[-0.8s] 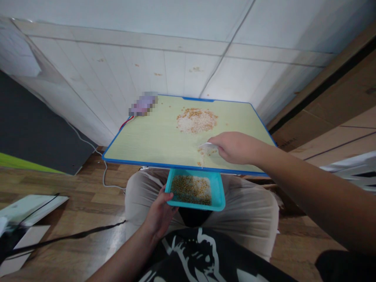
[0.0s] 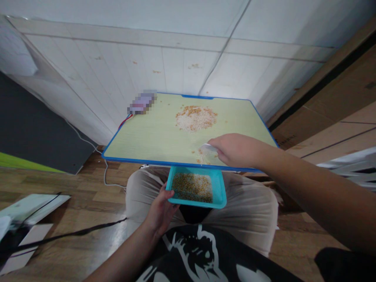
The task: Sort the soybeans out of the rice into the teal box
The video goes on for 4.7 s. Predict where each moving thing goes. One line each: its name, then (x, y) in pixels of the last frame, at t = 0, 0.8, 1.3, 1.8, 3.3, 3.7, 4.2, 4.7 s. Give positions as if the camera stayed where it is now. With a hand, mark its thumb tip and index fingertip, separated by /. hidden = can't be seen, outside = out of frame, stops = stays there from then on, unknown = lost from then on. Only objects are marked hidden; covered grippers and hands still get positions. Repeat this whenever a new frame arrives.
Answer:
white paper sheet: (209, 150) (206, 147) (187, 149) (180, 155) (205, 153) (215, 120) (213, 119) (209, 120)
right hand: (218, 152)/(211, 153) (214, 153)/(206, 151) (198, 143)/(187, 149) (190, 149)/(181, 154) (216, 148)/(204, 154) (227, 121)/(216, 124) (223, 116)/(218, 121) (219, 117)/(213, 121)

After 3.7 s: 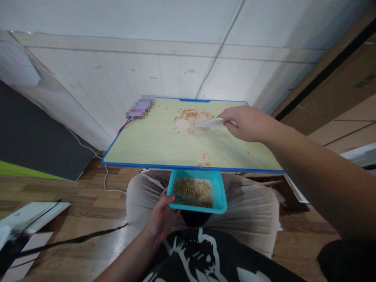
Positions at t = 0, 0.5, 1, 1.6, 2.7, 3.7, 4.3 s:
teal plastic box: (197, 191) (196, 192) (196, 192) (196, 192) (198, 192) (204, 192) (205, 193)
left hand: (176, 196)/(177, 184) (175, 197)/(176, 186) (175, 196)/(176, 186) (176, 196)/(176, 187) (177, 196)/(178, 186) (184, 198)/(183, 187) (187, 199)/(186, 187)
right hand: (224, 124)/(213, 127) (220, 118)/(215, 123) (216, 120)/(210, 123) (217, 120)/(211, 123) (219, 123)/(213, 126) (221, 132)/(216, 134) (218, 130)/(212, 131)

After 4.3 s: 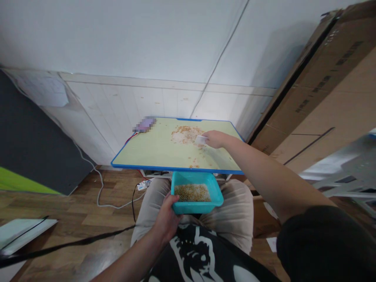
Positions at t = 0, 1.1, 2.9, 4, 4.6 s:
white paper sheet: (201, 140) (209, 142) (200, 139) (176, 158) (196, 157)
right hand: (207, 141)/(203, 142) (209, 141)/(209, 137) (202, 141)/(197, 138) (185, 156)/(174, 156) (203, 156)/(194, 157)

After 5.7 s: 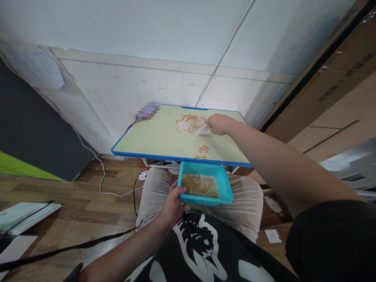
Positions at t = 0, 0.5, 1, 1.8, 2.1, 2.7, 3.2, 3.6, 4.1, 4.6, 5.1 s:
white paper sheet: (203, 130) (202, 129) (206, 135) (208, 143) (207, 144) (208, 145) (208, 146) (204, 144) (203, 130) (196, 136) (201, 144)
right hand: (213, 128)/(207, 130) (212, 129)/(206, 130) (216, 134)/(210, 135) (220, 143)/(214, 144) (219, 144)/(213, 145) (217, 145)/(210, 144) (216, 145)/(210, 144) (212, 148)/(208, 146) (210, 132)/(204, 129) (205, 136)/(200, 138) (211, 142)/(205, 144)

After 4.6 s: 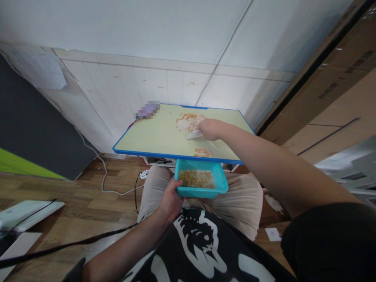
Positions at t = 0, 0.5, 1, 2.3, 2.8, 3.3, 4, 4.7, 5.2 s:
white paper sheet: (196, 135) (201, 143) (201, 147) (173, 138) (184, 143) (190, 146) (205, 137) (216, 138) (213, 143)
right hand: (205, 135)/(200, 136) (211, 140)/(205, 143) (212, 144)/(205, 147) (182, 136)/(173, 138) (195, 140)/(188, 144) (202, 144)/(194, 147) (208, 138)/(201, 132) (214, 140)/(211, 134) (212, 144)/(206, 140)

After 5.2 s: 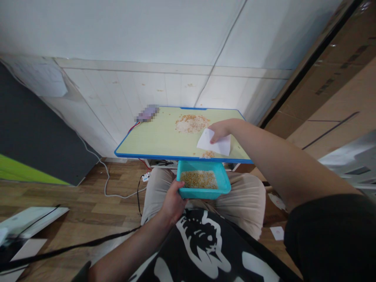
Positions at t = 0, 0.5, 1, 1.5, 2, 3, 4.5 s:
white paper sheet: (213, 143) (213, 143) (211, 145) (210, 147) (210, 147) (207, 140) (204, 158)
right hand: (212, 144)/(206, 140) (211, 145)/(204, 142) (211, 146)/(204, 143) (210, 148)/(202, 144) (209, 148)/(202, 143) (207, 142)/(198, 133) (212, 162)/(209, 162)

